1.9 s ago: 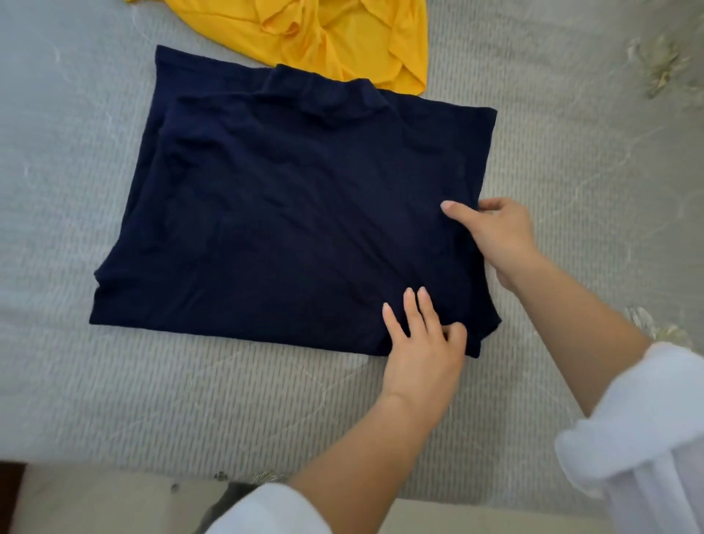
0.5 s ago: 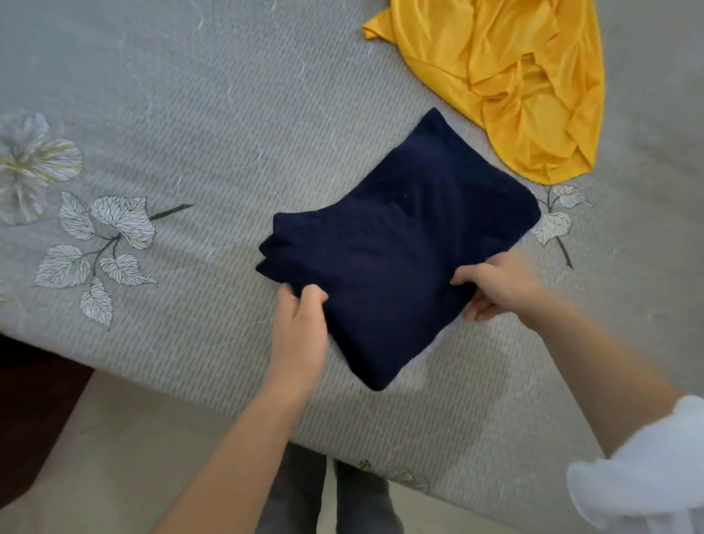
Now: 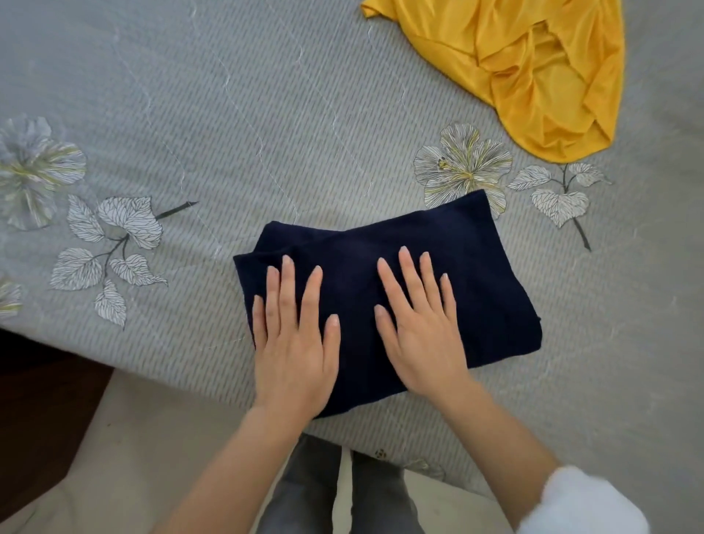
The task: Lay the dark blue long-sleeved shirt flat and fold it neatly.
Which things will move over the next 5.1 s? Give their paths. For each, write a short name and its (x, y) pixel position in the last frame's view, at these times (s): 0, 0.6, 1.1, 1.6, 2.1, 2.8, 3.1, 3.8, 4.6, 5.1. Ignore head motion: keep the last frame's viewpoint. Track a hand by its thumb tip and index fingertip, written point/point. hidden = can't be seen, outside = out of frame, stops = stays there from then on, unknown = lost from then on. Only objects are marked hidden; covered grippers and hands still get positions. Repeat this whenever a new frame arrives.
dark blue long-sleeved shirt: (385, 303) (382, 305) (379, 314) (690, 506) outside outside outside outside outside outside
left hand: (329, 319)/(307, 273) (320, 315)/(298, 274) (279, 340)/(258, 329) (584, 453)/(572, 439) unknown
right hand: (380, 306)/(387, 261) (451, 280)/(452, 246) (481, 290)/(484, 290) outside unknown

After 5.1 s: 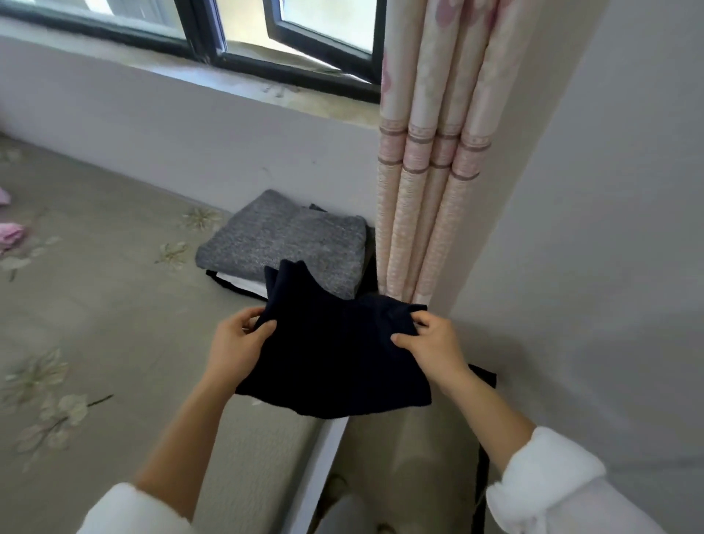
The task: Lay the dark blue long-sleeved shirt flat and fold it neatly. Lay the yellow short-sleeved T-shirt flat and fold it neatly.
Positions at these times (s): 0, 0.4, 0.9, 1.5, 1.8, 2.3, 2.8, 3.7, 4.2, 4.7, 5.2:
dark blue long-sleeved shirt: (336, 350) (287, 243) (294, 257) (286, 233) stops
left hand: (274, 324)/(277, 315) (226, 184)/(229, 180) (245, 226)/(236, 220) (264, 251)/(250, 241) (244, 302)/(224, 290) outside unknown
right hand: (392, 338)/(393, 322) (334, 211)/(338, 197) (324, 251)/(337, 255) (325, 261)/(335, 256) (296, 294)/(305, 287) outside unknown

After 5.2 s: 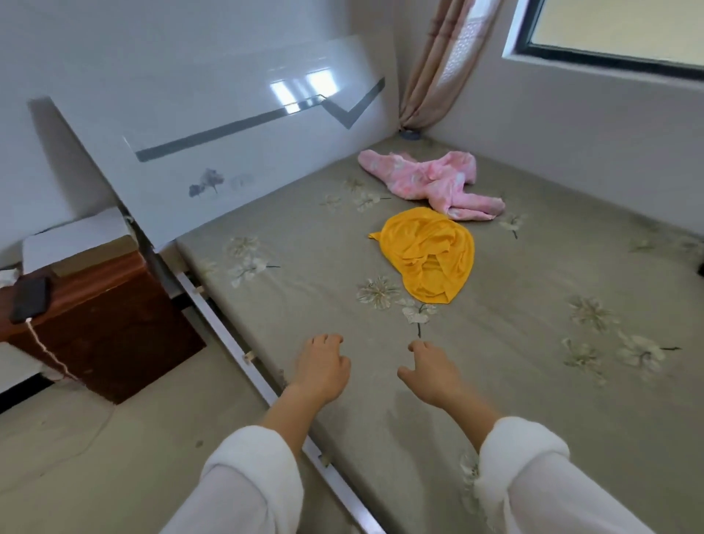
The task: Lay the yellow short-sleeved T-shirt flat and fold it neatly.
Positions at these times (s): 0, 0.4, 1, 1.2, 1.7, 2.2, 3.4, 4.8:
yellow short-sleeved T-shirt: (427, 252) (427, 252) (427, 252) (427, 252) (418, 253) (371, 257) (376, 193) (397, 231)
left hand: (344, 351)/(340, 333) (346, 286)/(350, 280) (359, 267)/(359, 255) (359, 266)/(358, 254) (360, 270)/(360, 256) (356, 282)/(354, 253) (386, 97)/(388, 109) (375, 123)/(375, 149)
right hand: (399, 364)/(410, 347) (395, 309)/(408, 309) (389, 288)/(400, 285) (391, 271)/(402, 262) (397, 264)/(395, 270) (360, 255)/(363, 262) (406, 153)/(399, 153) (467, 193)/(459, 207)

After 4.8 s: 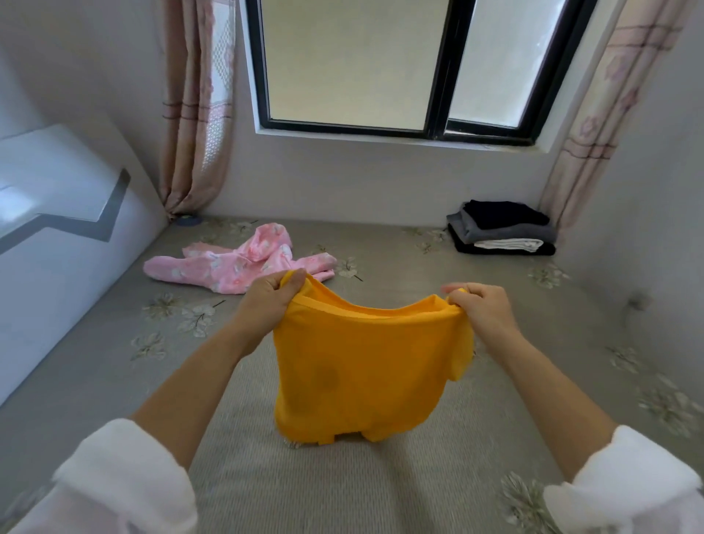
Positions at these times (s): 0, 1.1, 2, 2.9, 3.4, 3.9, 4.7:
yellow short-sleeved T-shirt: (363, 363) (362, 352) (347, 394) (328, 376) (359, 257) (344, 358) (336, 421)
left hand: (304, 265)/(307, 292) (286, 260)/(267, 274) (256, 262)/(255, 277) (233, 291)/(234, 285) (243, 211)/(253, 194) (249, 425)/(253, 397) outside
right hand: (449, 299)/(458, 318) (449, 294)/(436, 308) (416, 326)/(421, 338) (467, 284)/(467, 293) (472, 218)/(457, 200) (438, 388)/(427, 392) outside

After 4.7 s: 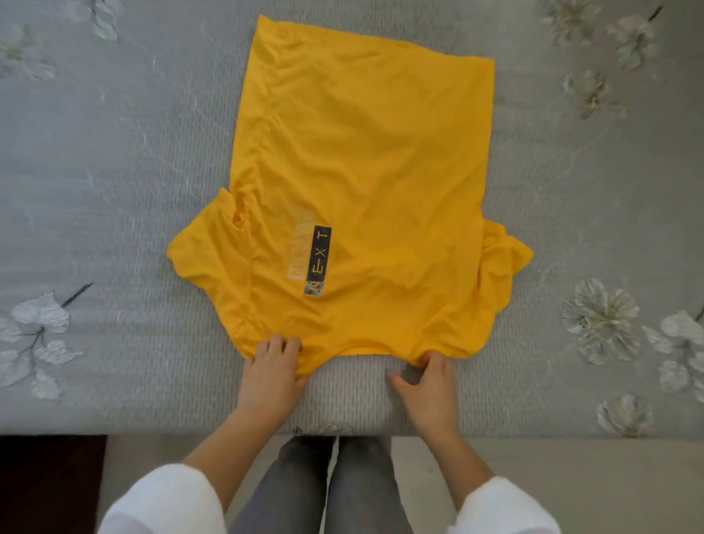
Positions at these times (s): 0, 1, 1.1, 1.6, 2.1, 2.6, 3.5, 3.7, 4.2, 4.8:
yellow short-sleeved T-shirt: (357, 204) (354, 220) (350, 224) (367, 229) (370, 228) (392, 226) (372, 228) (362, 227) (334, 221) (344, 227)
left hand: (306, 376)/(296, 355) (297, 389)/(285, 375) (318, 371)/(308, 361) (418, 344)/(402, 297) (442, 388)/(463, 353) (459, 415)/(453, 391) (198, 274)/(163, 283) (201, 252)/(195, 261) (155, 284)/(162, 287) (254, 348)/(272, 297)
right hand: (391, 371)/(418, 367) (403, 392)/(407, 380) (444, 347)/(444, 352) (547, 292)/(546, 298) (549, 320)/(566, 312) (501, 305)/(507, 289) (263, 350)/(271, 332) (252, 346)/(260, 342) (246, 365)/(260, 340) (342, 318)/(336, 313)

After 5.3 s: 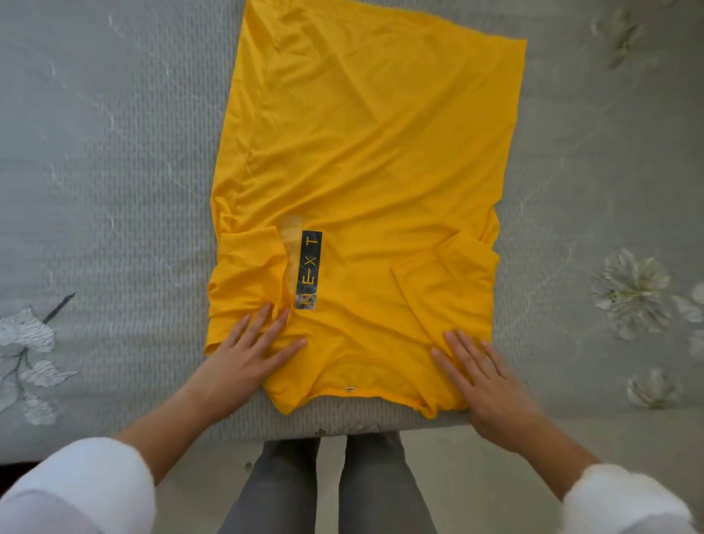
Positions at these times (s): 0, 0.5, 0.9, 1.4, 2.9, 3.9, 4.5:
yellow short-sleeved T-shirt: (361, 215) (369, 239) (369, 210) (369, 180) (357, 182) (277, 181) (295, 222)
left hand: (252, 393)/(301, 333) (277, 350)/(274, 366) (263, 230)/(259, 223) (288, 170)/(267, 136) (530, 275)/(500, 256) (197, 264)/(209, 255) (197, 255)/(209, 260)
right hand: (472, 411)/(441, 350) (487, 378)/(491, 364) (496, 244)/(505, 232) (459, 177)/(477, 155) (507, 120)/(519, 126) (305, 91)/(319, 74) (352, 271)/(363, 290)

